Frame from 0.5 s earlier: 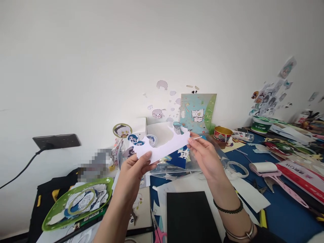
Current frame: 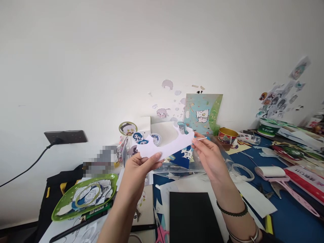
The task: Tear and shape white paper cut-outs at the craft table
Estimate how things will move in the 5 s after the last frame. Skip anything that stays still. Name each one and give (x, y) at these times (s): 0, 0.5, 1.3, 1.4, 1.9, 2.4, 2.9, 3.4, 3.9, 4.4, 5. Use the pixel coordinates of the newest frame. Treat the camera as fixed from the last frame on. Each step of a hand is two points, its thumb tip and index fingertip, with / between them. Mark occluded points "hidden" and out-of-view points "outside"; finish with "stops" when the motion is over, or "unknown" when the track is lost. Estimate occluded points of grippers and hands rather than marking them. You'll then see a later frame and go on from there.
large white paper scrap with curved cut edges: (167, 148) (169, 149) (181, 150) (172, 147) (141, 140) (138, 140) (138, 139) (133, 138) (144, 138) (151, 139) (152, 141)
small white paper cut-out: (200, 139) (202, 139) (178, 148) (175, 149) (157, 156) (158, 156) (159, 157) (159, 157) (164, 160) (167, 163) (164, 162)
left hand: (163, 154)/(159, 152) (156, 151)/(156, 150) (173, 161)/(173, 160) (170, 159)/(168, 157) (156, 151)/(148, 152) (158, 152)/(147, 147) (159, 153)/(148, 147) (158, 152)/(148, 147) (163, 155)/(153, 146) (168, 159)/(159, 149) (170, 160)/(157, 147)
right hand: (192, 139)/(191, 141) (193, 138)/(192, 141) (178, 153)/(175, 152) (185, 146)/(184, 137) (175, 153)/(167, 154) (174, 159)/(167, 157) (173, 158)/(167, 158) (175, 156)/(167, 159) (174, 159)/(170, 159) (173, 161)/(174, 166) (178, 155)/(174, 157)

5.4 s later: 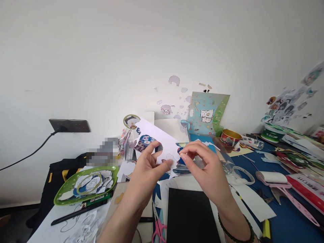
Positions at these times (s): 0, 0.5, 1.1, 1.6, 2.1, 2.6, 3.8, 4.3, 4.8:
large white paper scrap with curved cut edges: (160, 136) (163, 136) (177, 135) (177, 134) (179, 135) (179, 133) (179, 132) (182, 137) (183, 135)
small white paper cut-out: (170, 159) (171, 162) (174, 156) (176, 160) (177, 160) (177, 160) (175, 157) stops
left hand: (176, 158)/(164, 143) (177, 170)/(170, 144) (176, 161)/(178, 150) (179, 165)/(178, 149) (180, 166)/(178, 150) (179, 165)/(178, 152) (178, 162)/(177, 151) (178, 162)/(177, 151) (180, 165)/(179, 147)
right hand: (183, 155)/(180, 158) (177, 165)/(173, 163) (180, 158)/(177, 163) (182, 157)/(179, 157) (183, 157)/(180, 158) (182, 157)/(180, 159) (181, 159)/(177, 161) (176, 159)/(176, 152) (183, 147)/(181, 161)

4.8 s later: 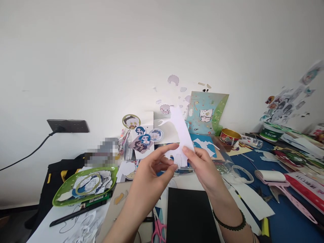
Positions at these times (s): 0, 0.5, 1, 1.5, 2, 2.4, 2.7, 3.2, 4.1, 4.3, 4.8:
large white paper scrap with curved cut edges: (182, 134) (172, 134) (152, 140) (153, 142) (153, 143) (154, 143) (154, 142) (153, 142) (152, 140) (154, 141) (169, 130)
left hand: (180, 164)/(179, 146) (177, 155)/(175, 152) (174, 154)/(162, 158) (173, 153)/(166, 162) (174, 153)/(169, 161) (175, 153)/(170, 166) (175, 153)/(170, 165) (171, 150)/(171, 163) (173, 155)/(164, 163) (173, 155)/(165, 164) (171, 150)/(167, 145)
right hand: (183, 147)/(181, 161) (179, 151)/(178, 166) (177, 156)/(175, 161) (179, 156)/(178, 164) (176, 156)/(184, 168) (176, 154)/(186, 168) (177, 153)/(183, 168) (173, 159)/(174, 169) (177, 152)/(178, 168) (173, 158)/(179, 169) (182, 148)/(182, 158)

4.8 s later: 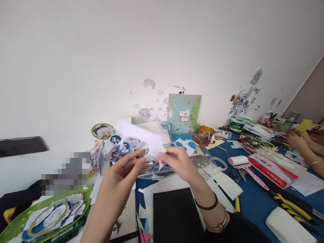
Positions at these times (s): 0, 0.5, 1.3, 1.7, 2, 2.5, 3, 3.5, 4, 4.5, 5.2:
large white paper scrap with curved cut edges: (144, 137) (221, 108) hidden hidden hidden hidden hidden hidden hidden hidden hidden
black paper sheet: (177, 217) (177, 217) (177, 217) (181, 222) outside outside outside outside (183, 224) outside outside
right hand: (159, 153)/(160, 163) (214, 128)/(215, 132) (219, 224)/(219, 226) outside outside outside outside outside outside (174, 196)/(169, 188) (173, 170)/(165, 161)

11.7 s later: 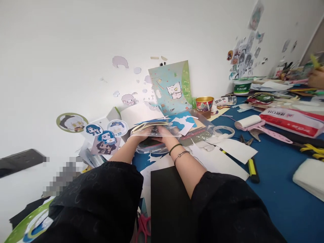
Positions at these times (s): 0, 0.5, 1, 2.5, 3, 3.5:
black paper sheet: (173, 206) (173, 206) (173, 206) (170, 200) outside outside
black paper sheet with notched edge: hidden (163, 157) (183, 220) outside outside hidden
clear plastic bag of colored papers: hidden (150, 134) (131, 169) (86, 217) stops

